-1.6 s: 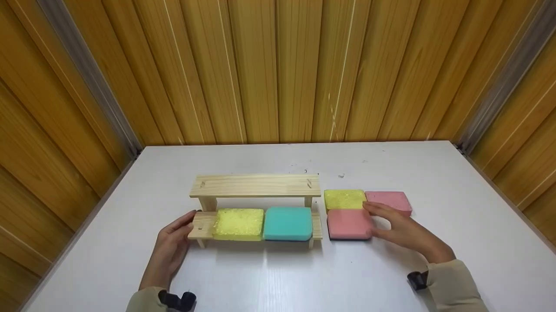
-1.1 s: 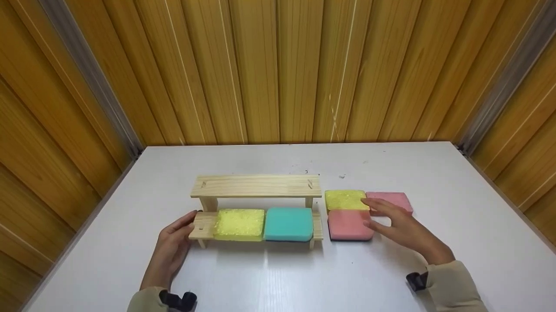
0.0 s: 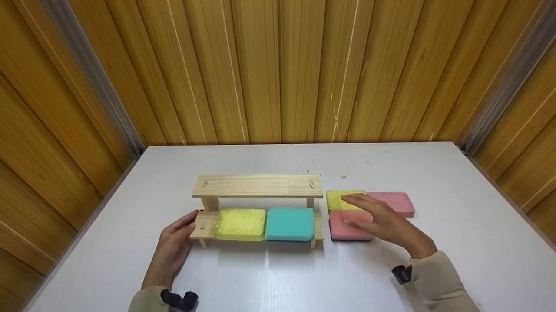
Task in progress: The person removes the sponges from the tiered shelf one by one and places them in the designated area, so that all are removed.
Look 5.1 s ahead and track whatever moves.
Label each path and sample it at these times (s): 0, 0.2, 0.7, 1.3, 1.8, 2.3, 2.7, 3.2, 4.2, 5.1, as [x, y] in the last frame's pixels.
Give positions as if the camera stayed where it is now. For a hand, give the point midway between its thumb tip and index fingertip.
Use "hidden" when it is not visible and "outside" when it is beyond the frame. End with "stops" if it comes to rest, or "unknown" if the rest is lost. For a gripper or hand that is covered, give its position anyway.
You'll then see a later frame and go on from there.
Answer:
teal sponge: [290, 224] [290, 224] [290, 224] [290, 224] [290, 224] [289, 224] [291, 225] [295, 225] [302, 228] [316, 226]
right hand: [349, 214] [345, 215] [332, 218] [314, 222] [305, 225] [301, 229] [304, 229] [306, 229] [313, 233] [328, 229]

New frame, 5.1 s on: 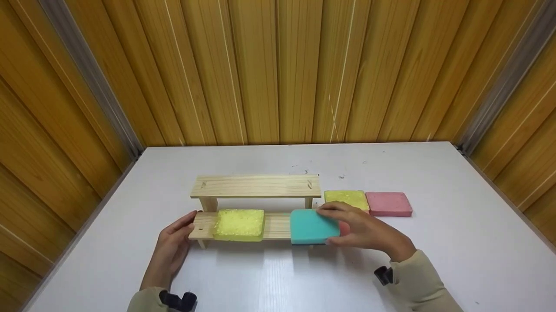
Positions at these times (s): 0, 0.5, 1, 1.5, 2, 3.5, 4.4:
teal sponge: [314, 226] [324, 226] [334, 226] [344, 226] [354, 225] [378, 223] [393, 224]
right hand: [327, 229] [337, 230] [346, 230] [356, 229] [366, 228] [389, 226] [404, 226]

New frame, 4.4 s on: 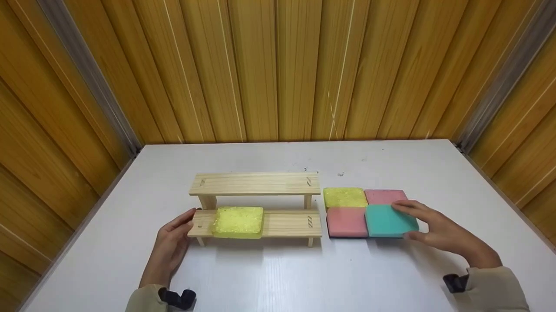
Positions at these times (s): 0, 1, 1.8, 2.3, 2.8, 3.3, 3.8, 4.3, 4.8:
right hand: [403, 224] [412, 220] [409, 223] [405, 222] [405, 224] [403, 225] [402, 224] [402, 216] [389, 210]

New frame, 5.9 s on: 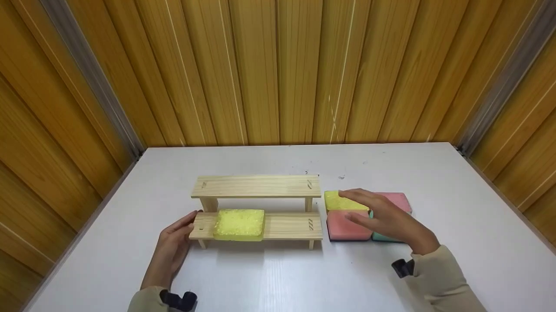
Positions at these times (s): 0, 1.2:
right hand: [347, 209] [297, 215]

